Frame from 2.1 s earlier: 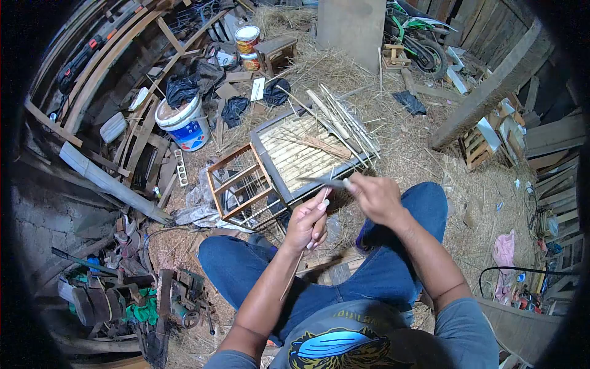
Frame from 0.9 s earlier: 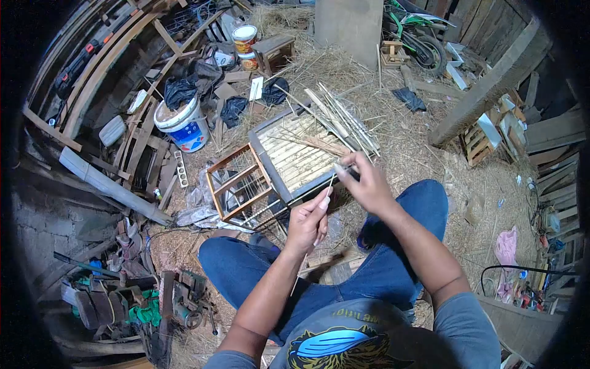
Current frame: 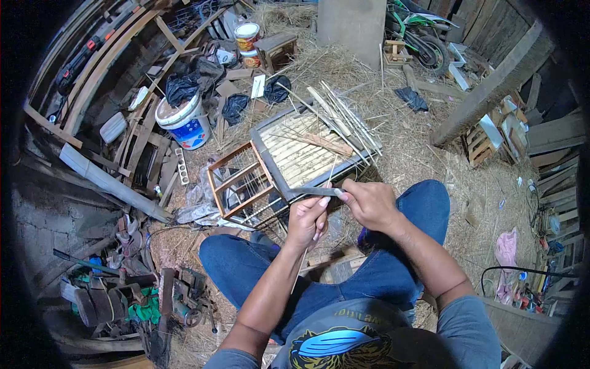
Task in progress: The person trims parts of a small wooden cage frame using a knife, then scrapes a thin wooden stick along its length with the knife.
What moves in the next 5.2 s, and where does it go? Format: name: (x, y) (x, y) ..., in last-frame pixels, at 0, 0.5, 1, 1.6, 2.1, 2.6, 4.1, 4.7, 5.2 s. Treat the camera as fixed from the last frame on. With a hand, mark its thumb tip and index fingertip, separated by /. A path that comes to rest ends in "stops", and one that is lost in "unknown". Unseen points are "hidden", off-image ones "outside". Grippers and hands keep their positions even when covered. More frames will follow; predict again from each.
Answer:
knife with dark handle: (328, 193) (338, 174) (339, 178) (332, 187) (352, 151) (332, 195) (340, 189) (342, 193) (336, 195)
left hand: (324, 198)/(332, 189) (323, 201)/(333, 187) (324, 203)/(333, 190) (325, 204)/(334, 188) (335, 210)/(343, 191) (330, 200)/(341, 185) (330, 199)/(341, 185) (330, 202)/(337, 187) (332, 204)/(340, 193)
right hand: (341, 196)/(349, 195) (350, 179)/(358, 180) (351, 181)/(359, 186) (345, 191)/(351, 190) (346, 166)/(347, 170) (344, 196)/(354, 195) (352, 189)/(364, 193) (355, 195)/(363, 199) (351, 198)/(363, 201)

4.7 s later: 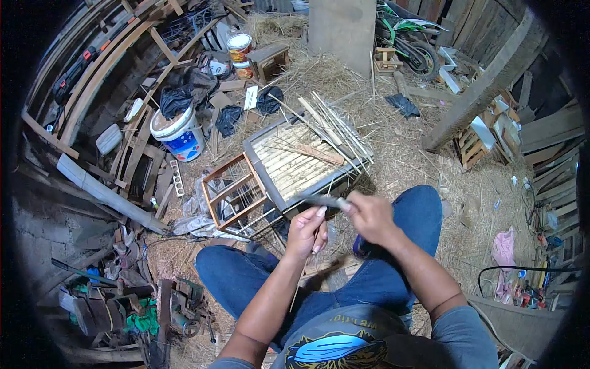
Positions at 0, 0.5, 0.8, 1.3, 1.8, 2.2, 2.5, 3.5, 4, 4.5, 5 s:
knife with dark handle: (332, 202) (326, 204) (335, 195) (328, 201) (349, 183) (332, 167) (307, 207) (305, 196) (303, 204) (310, 192) (323, 169)
thin wooden stick: (313, 240) (313, 240) (311, 241) (312, 239) (304, 243) (307, 243) (298, 238) (295, 232) (295, 236) (296, 233) (300, 229)
left hand: (320, 211)/(328, 196) (322, 213)/(331, 202) (320, 216)/(331, 205) (321, 212)/(332, 201) (311, 217)/(322, 203) (317, 217)/(323, 207) (307, 212)/(316, 203) (301, 210)/(309, 201) (300, 211)/(308, 200) (301, 212)/(310, 195) (304, 217)/(312, 206)
right hand: (345, 203)/(354, 207) (340, 206)/(353, 210) (344, 201)/(354, 204) (341, 202)/(350, 205) (357, 186)/(366, 193) (324, 185)/(326, 191) (320, 209)/(331, 209) (317, 200)/(328, 202) (316, 204)/(325, 203) (321, 195)/(329, 194) (315, 174)/(319, 177)

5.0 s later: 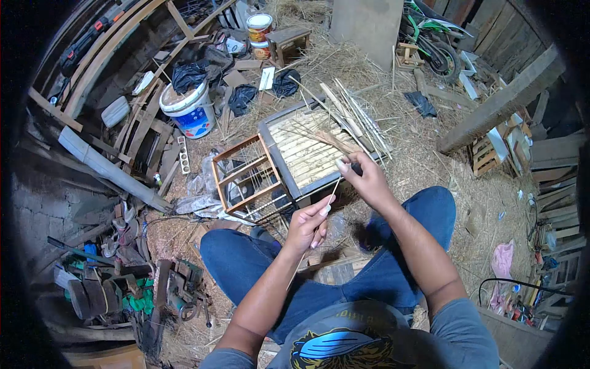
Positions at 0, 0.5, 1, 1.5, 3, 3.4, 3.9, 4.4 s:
knife with dark handle: (349, 161) (328, 192) (330, 195) (339, 179) (327, 198) (332, 194) (334, 193) (357, 155)
thin wooden stick: (319, 221) (317, 214) (319, 212) (315, 212) (320, 212) (318, 211) (322, 212) (331, 211)
right hand: (342, 165)/(343, 168) (341, 196)/(350, 197) (343, 196)/(351, 199) (349, 183)/(354, 185) (340, 198)/(351, 200) (344, 196)/(354, 197) (347, 193)/(356, 193) (350, 155)/(349, 165)

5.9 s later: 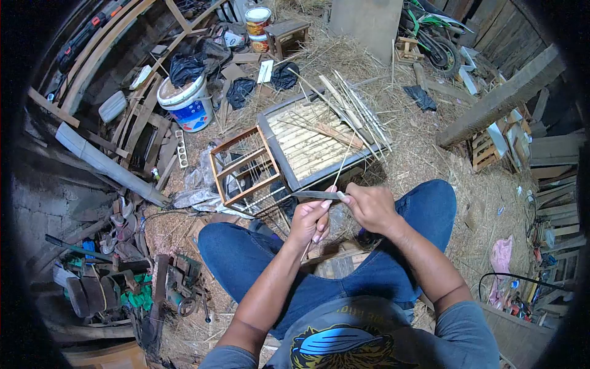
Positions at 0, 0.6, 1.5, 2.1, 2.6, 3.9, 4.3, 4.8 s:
knife with dark handle: (330, 196) (337, 189) (339, 186) (345, 177) (348, 149) (321, 193) (342, 168) (330, 189)
right hand: (344, 196)/(354, 198) (351, 190)/(361, 193) (352, 186)/(362, 188) (355, 179)/(364, 183) (341, 160)/(345, 169) (337, 192)/(345, 194) (354, 171)/(362, 173) (344, 187)/(355, 189)

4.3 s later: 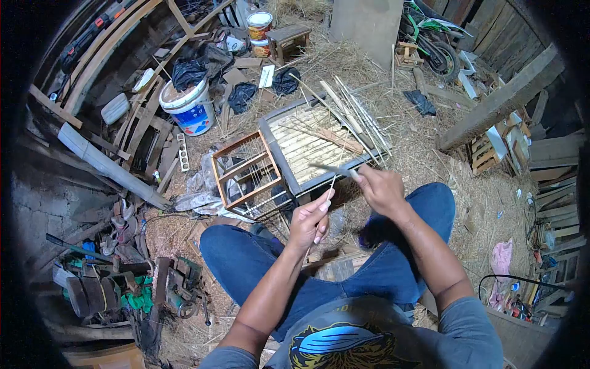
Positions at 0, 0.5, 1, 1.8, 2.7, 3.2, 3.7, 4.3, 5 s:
knife with dark handle: (343, 172) (331, 193) (325, 201) (329, 203) (333, 181) (334, 182) (347, 155) (328, 197) (347, 179)
right hand: (354, 175)/(362, 177) (345, 191)/(355, 193) (339, 203)/(349, 202) (341, 204)/(353, 204) (346, 184)/(355, 186) (345, 187)/(355, 186) (340, 157)/(345, 163) (344, 195)/(354, 197) (358, 181)/(364, 185)

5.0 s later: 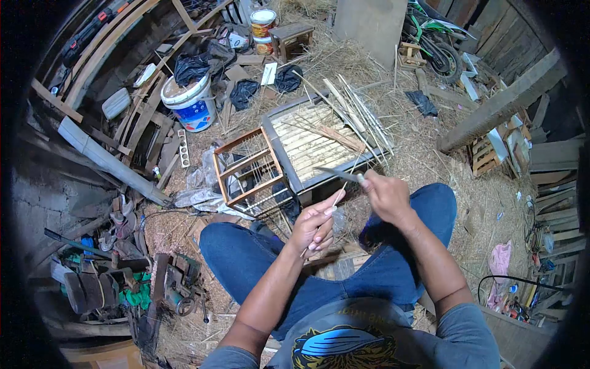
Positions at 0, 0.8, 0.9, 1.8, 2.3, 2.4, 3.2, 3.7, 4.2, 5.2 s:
knife with dark handle: (350, 177) (433, 167) (440, 181) (417, 210) (422, 210) (424, 210) (424, 216) (423, 219) (422, 221) (428, 217)
thin wooden stick: (340, 194) (414, 202) (419, 202) (421, 206) (422, 206) (422, 207) (425, 209) (424, 214) (421, 216) (416, 224)
left hand: (329, 207)/(341, 191) (408, 212)/(412, 211) (413, 211)/(417, 213) (417, 215)/(418, 220) (413, 216)/(413, 224) (412, 216)/(412, 225) (418, 218)/(418, 228) (420, 223)/(417, 229) (414, 227)/(411, 229) (407, 237)/(406, 238)
right hand: (362, 179)/(367, 183) (428, 177)/(428, 183) (437, 180)/(439, 181) (427, 228)/(425, 214) (431, 228)/(431, 214) (432, 228)/(432, 215) (435, 233)/(432, 218) (434, 234)/(433, 221) (435, 236)/(431, 222) (438, 234)/(436, 219)

